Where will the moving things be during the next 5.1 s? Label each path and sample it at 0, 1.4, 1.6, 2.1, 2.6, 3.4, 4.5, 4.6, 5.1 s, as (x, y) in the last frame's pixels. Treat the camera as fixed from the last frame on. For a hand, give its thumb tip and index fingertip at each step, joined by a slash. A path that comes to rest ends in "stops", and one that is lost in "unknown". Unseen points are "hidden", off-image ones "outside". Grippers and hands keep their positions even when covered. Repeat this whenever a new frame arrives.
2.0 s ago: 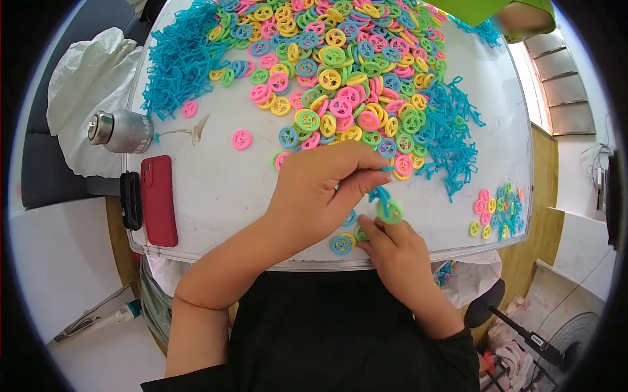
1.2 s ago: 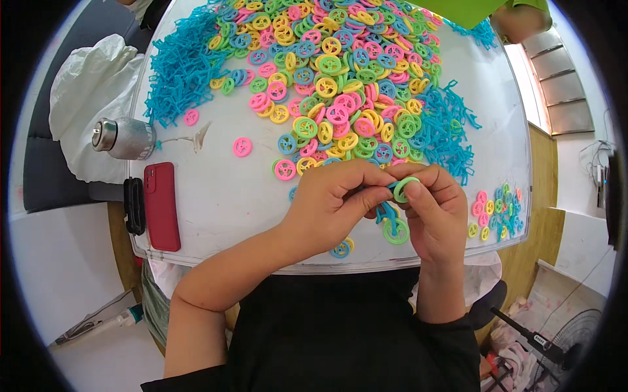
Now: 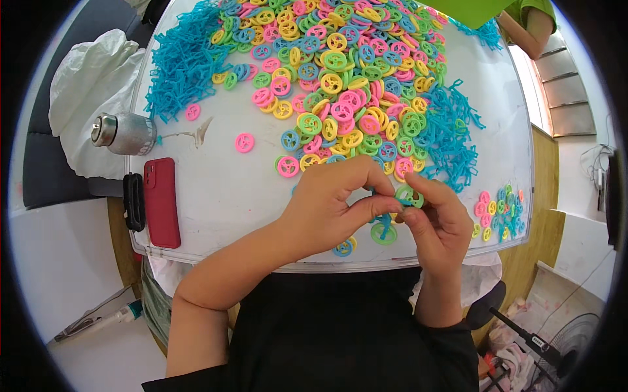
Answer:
teal toy bike frame: hidden hidden (424, 190) (441, 210) (382, 186) (387, 179) (383, 190) stops
yellow plastic wheel: (395, 215) (395, 215) (395, 215) (395, 215) (395, 215) (397, 214) (410, 189) (408, 193) (401, 194)
left hand: (391, 209)/(387, 196) (372, 180)/(375, 174) (376, 184)/(378, 175) (387, 196)/(388, 179) (374, 185)/(385, 154) (385, 191)/(392, 170) (391, 208)/(393, 175) (393, 215)/(392, 184) (386, 210)/(383, 180)
right hand: (398, 212)/(409, 178) (440, 189)/(436, 170) (434, 199)/(428, 181) (443, 212)/(447, 204) (396, 200)/(397, 186) (399, 220)/(399, 197) (408, 201)/(415, 166) (407, 210)/(407, 177) (413, 199)/(402, 176)

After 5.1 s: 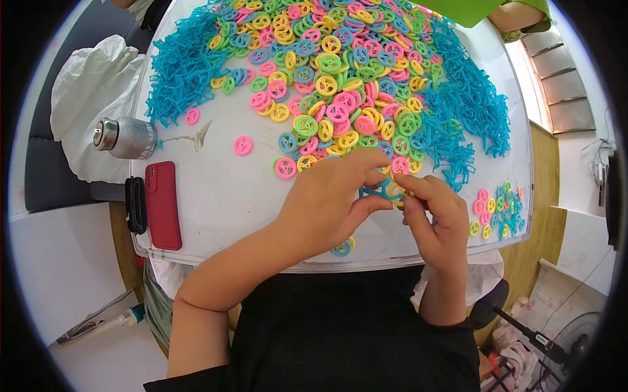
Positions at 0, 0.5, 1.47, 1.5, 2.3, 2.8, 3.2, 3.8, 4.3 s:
teal toy bike frame: (378, 190) (386, 193) (383, 179) (383, 179) (375, 167) (340, 129) (337, 143) stops
yellow plastic wheel: (397, 193) (401, 193) (397, 184) (397, 183) (389, 189) (373, 136) (365, 157) (361, 143) (366, 150)
yellow plastic wheel: (347, 244) (347, 244) (347, 244) (347, 244) (347, 244) (347, 244) (347, 244) (347, 242) (364, 223)
small yellow plastic wheel: hidden hidden hidden hidden hidden (356, 173) (423, 213) (469, 218) (469, 218)
blue plastic wheel: (341, 248) (341, 248) (341, 248) (341, 248) (341, 248) (341, 248) (341, 248) (341, 248) (385, 218)
left hand: (383, 209)/(380, 179) (390, 214)/(389, 178) (366, 192)/(371, 183) (366, 192)/(369, 182) (355, 157)/(366, 135) (325, 131)/(324, 103) (317, 138)/(319, 110) (313, 131)/(315, 107) (320, 133)/(321, 109)
right hand: (410, 197)/(398, 175) (409, 189)/(401, 172) (407, 166)/(390, 167) (406, 166)/(390, 168) (405, 173)/(382, 163) (370, 198)/(364, 176) (419, 232)/(425, 215) (358, 263)/(352, 245) (379, 222)/(387, 201)

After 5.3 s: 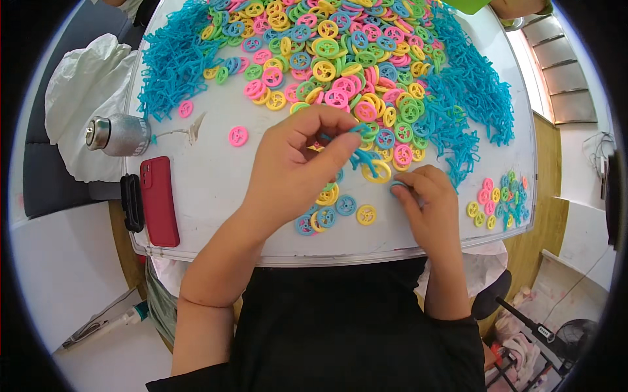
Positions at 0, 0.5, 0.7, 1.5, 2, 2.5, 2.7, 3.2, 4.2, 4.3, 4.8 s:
teal toy bike frame: (361, 155) (369, 160) (376, 177) (393, 190) (391, 200) (453, 260) (464, 273) hidden hidden hidden hidden
yellow plastic wheel: (376, 171) (384, 179) (388, 194) (389, 202) (386, 212) hidden hidden hidden hidden hidden hidden
yellow plastic wheel: (366, 215) (371, 226) (421, 191) (410, 178) (413, 191) (467, 260) (476, 275) hidden hidden hidden hidden
blue plastic wheel: (398, 186) (400, 188) (400, 188) (400, 188) (400, 188) (400, 188) (400, 188) (400, 188) (397, 191) (397, 192) (416, 182)
teal toy bike frame: hidden hidden hidden hidden hidden hidden hidden (454, 173) (365, 160) (364, 161) (390, 188)
left hand: (354, 140)/(352, 127) (367, 150)/(366, 136) (373, 166)/(373, 151) (386, 188)/(389, 178) (387, 200)/(389, 185) (400, 244)/(412, 218) (386, 197)/(391, 180) (360, 164)/(369, 156) (372, 166)/(375, 151) (369, 164)/(371, 150) (389, 188)/(391, 171)
right hand: (400, 190)/(403, 174) (373, 227)/(376, 206) (403, 204)/(407, 189) (416, 172)/(412, 151) (405, 206)/(410, 165) (431, 233)/(426, 209) (468, 281)/(470, 263) (459, 180)/(462, 171) (402, 197)/(406, 176) (399, 198)/(405, 179) (425, 172)/(418, 171)

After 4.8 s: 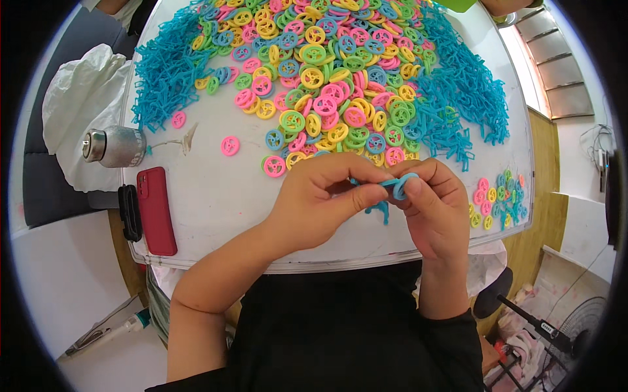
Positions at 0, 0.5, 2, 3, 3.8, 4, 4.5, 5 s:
blue plastic wheel: (405, 186) (402, 193) (373, 201) (348, 198) (362, 211) (359, 216) hidden hidden
teal toy bike frame: (379, 194) (379, 199) (368, 185) (360, 169) (371, 183) (369, 191) (395, 200) hidden
blue plastic wheel: hidden hidden hidden (407, 175) (403, 182) (395, 190) (407, 195) hidden
left hand: (377, 194)/(380, 176) (380, 203)/(382, 189) (367, 167)/(356, 156) (368, 178)/(367, 158) (376, 199)/(379, 162) (381, 211)/(382, 169) (386, 217)/(390, 180) (363, 178)/(361, 155)
right hand: (414, 177)/(407, 175) (410, 187)/(410, 159) (370, 216)/(373, 209) (400, 182)/(399, 160) (407, 179)/(401, 153) (396, 203)/(393, 167) (397, 209)/(395, 176) (480, 276)/(484, 265)

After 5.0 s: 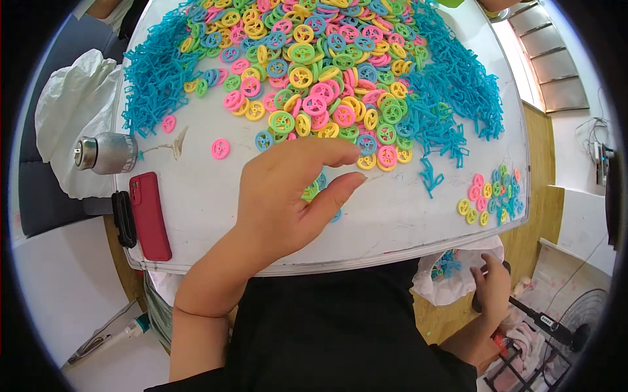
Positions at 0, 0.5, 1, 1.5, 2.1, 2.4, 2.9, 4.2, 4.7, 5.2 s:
teal toy bike frame: (431, 178) (426, 179) (339, 210) (320, 200) (345, 212) (350, 210) (339, 207) (348, 195) (330, 199) (321, 190)
blue plastic wheel: (333, 213) (333, 213) hidden hidden (398, 184) (402, 181) (398, 183) (398, 190) (379, 208) (353, 203)
left hand: (355, 179)/(352, 156) (341, 158)/(338, 146) (362, 212)/(363, 186) (349, 177)/(357, 165) (366, 187)/(373, 179) (374, 197)/(376, 188) (368, 187)/(367, 178) (362, 176)/(344, 147) (356, 178)/(347, 161) (344, 164)/(347, 151)
right hand: (476, 271)/(480, 260) (422, 172)/(431, 166) (381, 196)/(386, 166) (350, 221)/(350, 201) (406, 184)/(401, 173) (407, 176)/(402, 164) (394, 195)/(395, 156) (390, 198)/(397, 173) (371, 213)/(381, 193) (374, 152)/(371, 134)

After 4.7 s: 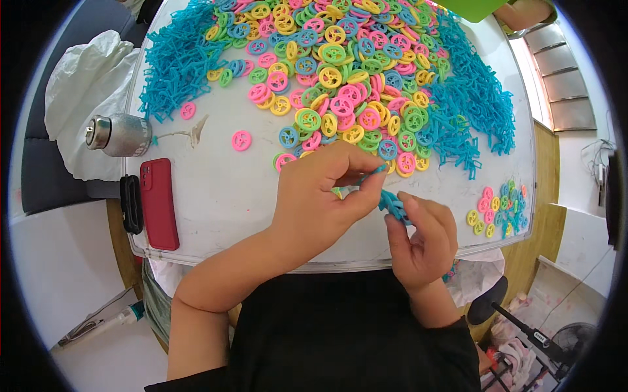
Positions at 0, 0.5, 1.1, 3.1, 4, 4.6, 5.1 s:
teal toy bike frame: (386, 195) (369, 183) (394, 202) hidden hidden hidden hidden
blue plastic wheel: (400, 212) (376, 205) (404, 221) hidden hidden hidden hidden
blue plastic wheel: (388, 150) (389, 146) (411, 183) hidden hidden hidden hidden
teal toy bike frame: hidden hidden hidden hidden (390, 248) (367, 237) (382, 236)
pink plastic wheel: (406, 163) (406, 163) (406, 163) (406, 163) (406, 163) (402, 172) (400, 226)
left hand: (381, 181)/(373, 163) (369, 166)/(373, 153) (388, 196)/(390, 183) (367, 165)/(367, 161) (387, 263)/(402, 238) (362, 237)/(370, 225) (376, 238)/(381, 222)
right hand: (390, 216)/(405, 197) (394, 157)/(394, 139) (419, 178)/(410, 173) (471, 231)/(477, 216) (404, 252)/(404, 246) (402, 178)/(405, 163) (402, 226)/(396, 220)

